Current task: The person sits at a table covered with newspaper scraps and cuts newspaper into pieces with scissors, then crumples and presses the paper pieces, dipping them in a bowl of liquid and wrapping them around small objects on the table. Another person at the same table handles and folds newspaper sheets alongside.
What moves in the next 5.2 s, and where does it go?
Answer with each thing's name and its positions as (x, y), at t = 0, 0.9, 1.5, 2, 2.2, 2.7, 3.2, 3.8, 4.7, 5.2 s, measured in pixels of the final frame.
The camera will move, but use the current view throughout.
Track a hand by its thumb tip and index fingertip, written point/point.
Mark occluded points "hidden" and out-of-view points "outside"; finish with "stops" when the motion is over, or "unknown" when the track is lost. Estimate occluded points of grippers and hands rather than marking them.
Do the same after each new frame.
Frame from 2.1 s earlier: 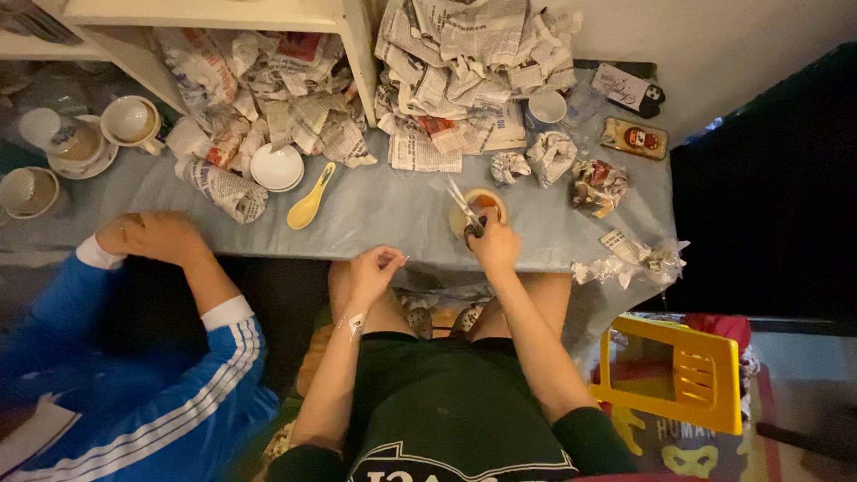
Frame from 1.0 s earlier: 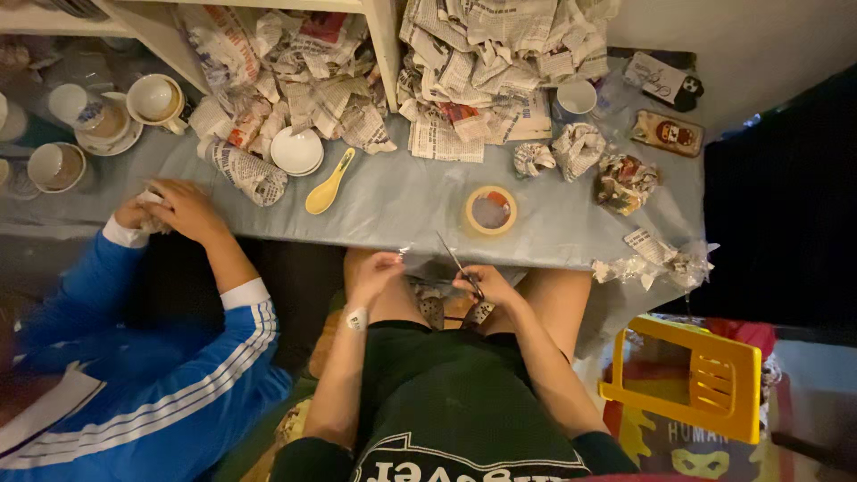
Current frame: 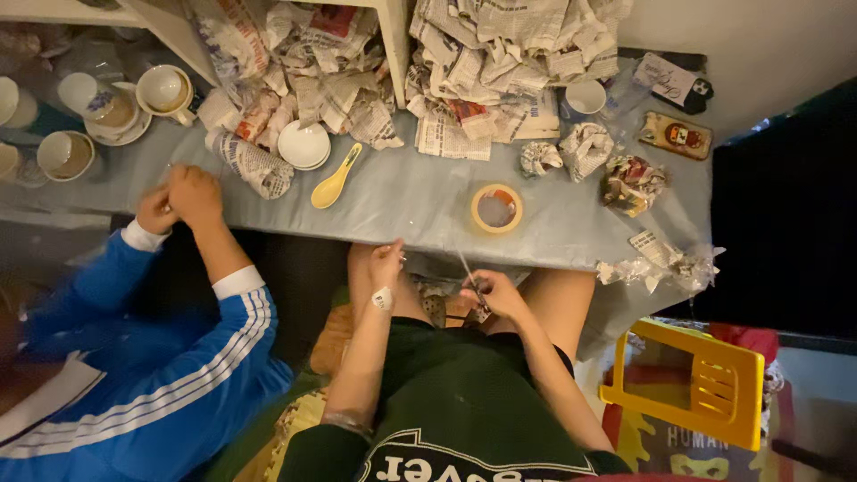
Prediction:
black-handled scissors: (474, 284) (505, 218) (506, 199) (514, 223) (520, 292) (472, 280) (473, 286) (482, 277) (503, 272) (486, 203)
roll of clear tape: (495, 209) (495, 209) (501, 192) (494, 207) (490, 209) (490, 209) (490, 209) (490, 209) (490, 209) (481, 211)
strip of clear tape: hidden hidden hidden hidden hidden hidden (411, 257) (369, 242) (368, 240) (361, 243)
left hand: (403, 229)/(395, 238) (452, 210)/(460, 182) (466, 244)/(463, 245) (454, 260)/(452, 256) (454, 263)/(457, 265) (443, 257)/(447, 261) (404, 250)/(402, 259) (360, 234)/(363, 232) (360, 234)/(318, 239) (453, 231)/(451, 229)
right hand: (459, 292)/(463, 287) (497, 230)/(507, 207) (496, 214)/(517, 194) (500, 231)/(517, 216) (499, 288)/(505, 269) (465, 292)/(456, 292) (465, 303)/(464, 303) (468, 290)/(470, 280) (483, 269)/(494, 264) (485, 203)/(479, 181)

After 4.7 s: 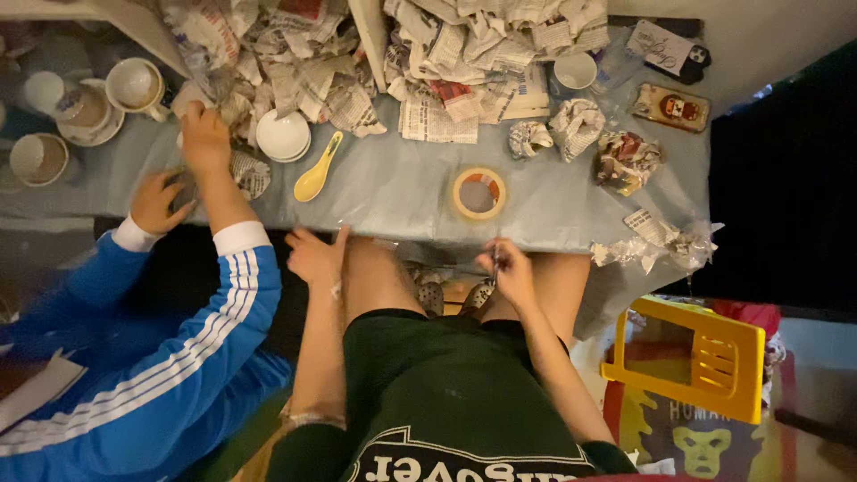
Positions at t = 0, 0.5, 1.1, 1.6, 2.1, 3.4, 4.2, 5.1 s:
black-handled scissors: (497, 257) (477, 187) (484, 159) (603, 207) (538, 281) (482, 272) (479, 274) (482, 285)
roll of clear tape: (478, 193) (472, 196) (466, 190) (561, 221) (569, 210) stops
left hand: (350, 224)/(308, 232) (445, 218)/(442, 216) (411, 277)/(409, 272) (426, 245)/(424, 244) (439, 224)/(437, 223) (430, 234)/(438, 240) (424, 220)/(424, 235) (479, 210)/(479, 209)
right hand: (477, 255)/(487, 249) (475, 188)/(468, 165) (481, 174)/(494, 150) (586, 227)/(607, 217) (517, 268)/(523, 264) (462, 273)/(467, 281) (456, 275)/(463, 282) (457, 297)/(458, 291)

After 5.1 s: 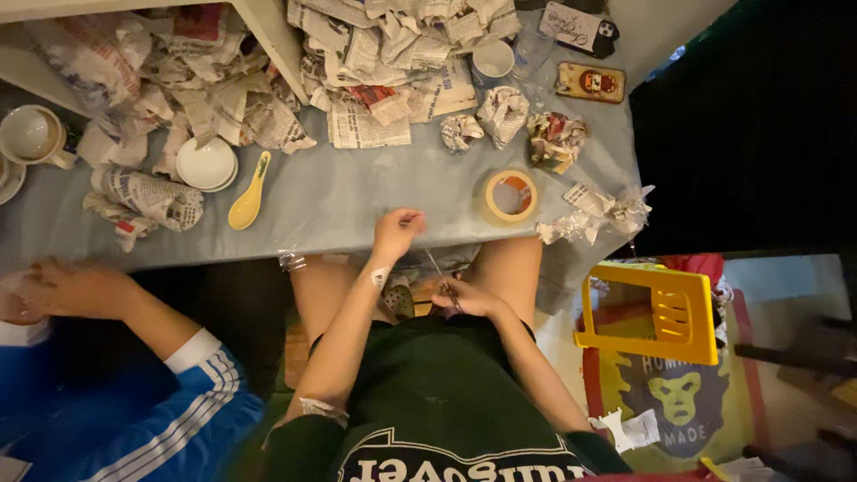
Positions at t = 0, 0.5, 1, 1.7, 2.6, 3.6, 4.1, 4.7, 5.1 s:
black-handled scissors: (443, 281) (461, 243) (465, 252) (460, 269) (501, 219) (507, 191) (517, 191) (529, 201) (438, 279)
roll of clear tape: (509, 195) (509, 195) (509, 195) (509, 195) (505, 196) (527, 186) stops
left hand: (428, 208)/(428, 207) (428, 215)/(428, 209) (407, 209)/(404, 207) (420, 224)/(425, 242) (465, 205)/(463, 201) (419, 222)/(417, 219) (400, 222)/(400, 217) (405, 231)/(403, 217) (399, 221)/(401, 221)
right hand: (420, 298)/(421, 291) (439, 247)/(435, 255) (440, 257)/(446, 264) (434, 269)/(440, 275) (501, 227)/(505, 202) (501, 209)/(520, 183) (512, 209)/(530, 189) (510, 209)/(534, 194) (425, 287)/(419, 291)

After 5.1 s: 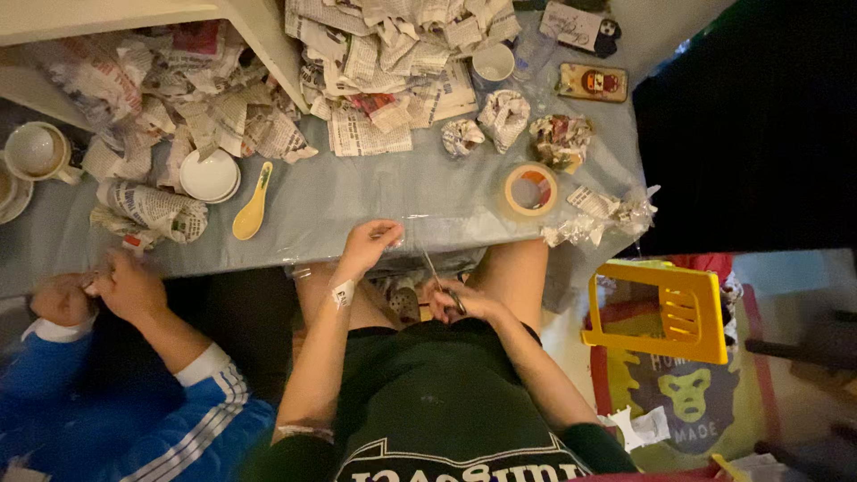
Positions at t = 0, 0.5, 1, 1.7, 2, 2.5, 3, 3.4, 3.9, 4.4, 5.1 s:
black-handled scissors: (442, 284) (436, 264) (437, 263) (442, 262) (444, 264) (439, 276) (440, 281) (455, 277) (449, 248) (450, 249) (456, 264)
strip of clear tape: hidden (397, 231) (346, 210) outside outside hidden hidden hidden hidden hidden hidden
strip of clear tape: hidden hidden hidden hidden hidden hidden hidden hidden hidden (425, 210) (315, 166)
left hand: (402, 227)/(404, 226) (405, 228)/(402, 223) (357, 201)/(356, 193) outside outside (360, 135)/(349, 116) (441, 209)/(434, 194) (437, 202)/(441, 199) (429, 213)/(438, 200) (430, 207)/(434, 202) (330, 154)/(330, 151)
right hand: (430, 293)/(423, 295) (420, 273)/(424, 281) (423, 274)/(430, 282) (427, 270)/(435, 278) (427, 273)/(434, 280) (421, 286)/(428, 291) (421, 288)/(427, 294) (435, 284)/(436, 291) (434, 248)/(431, 267) (430, 251)/(434, 266) (432, 264)/(438, 271)

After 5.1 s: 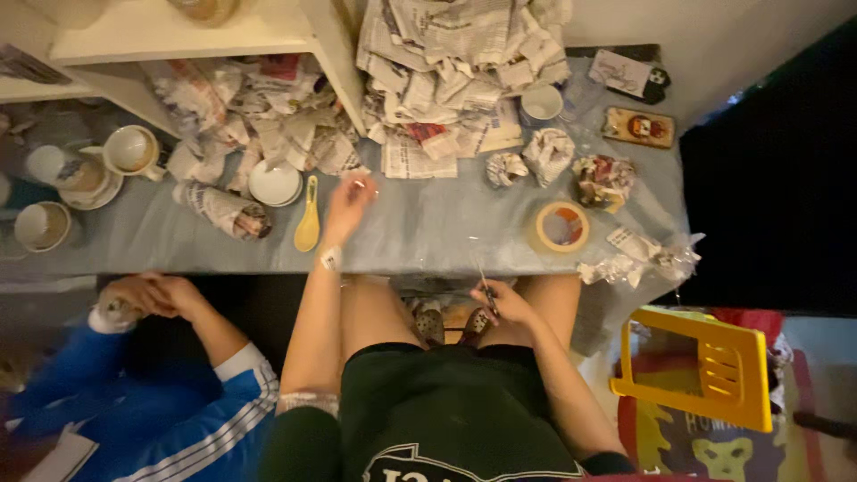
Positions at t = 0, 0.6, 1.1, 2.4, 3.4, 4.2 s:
black-handled scissors: (486, 292) (490, 282) (486, 289) (494, 266) (497, 271) (485, 288)
strip of clear tape: (364, 185) (318, 64) hidden hidden hidden hidden
left hand: (379, 175)/(379, 172) (326, 55)/(326, 67) (465, 202)/(450, 190) (483, 211)/(480, 215) (341, 82)/(322, 89) (497, 229)/(495, 226)
right hand: (463, 289)/(468, 297) (471, 281)/(477, 285) (462, 284)/(465, 293) (470, 262)/(472, 276) (477, 269)/(480, 281) (461, 275)/(462, 282)

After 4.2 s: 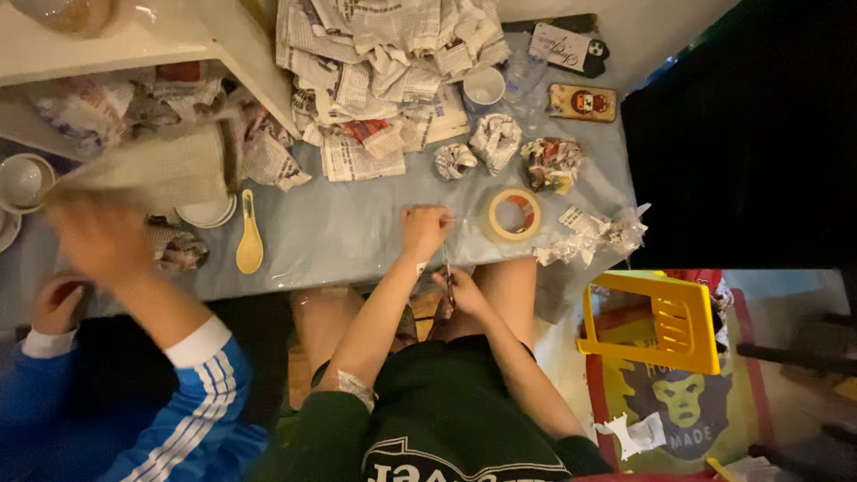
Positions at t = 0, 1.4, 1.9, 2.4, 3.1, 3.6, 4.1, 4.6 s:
black-handled scissors: (449, 278) (453, 280) (456, 275) (454, 277) (506, 219) (492, 192) (527, 194) (493, 197)
roll of clear tape: (513, 216) (513, 216) (513, 216) (513, 216) (482, 232) (477, 230) (497, 229) (487, 231)
strip of clear tape: hidden (374, 201) (259, 122) (260, 99) hidden hidden hidden hidden
left hand: (455, 217)/(452, 214) (382, 196)/(379, 190) (257, 87)/(256, 87) (264, 84)/(235, 79) (458, 234)/(450, 213) (449, 241)/(443, 241) (420, 267)/(411, 268) (407, 253)/(398, 256)
right hand: (423, 269)/(426, 275) (426, 276)/(429, 281) (433, 272)/(435, 276) (433, 276)/(436, 279) (485, 211)/(507, 198) (491, 206)/(509, 175) (514, 215)/(545, 189) (493, 199)/(490, 177)

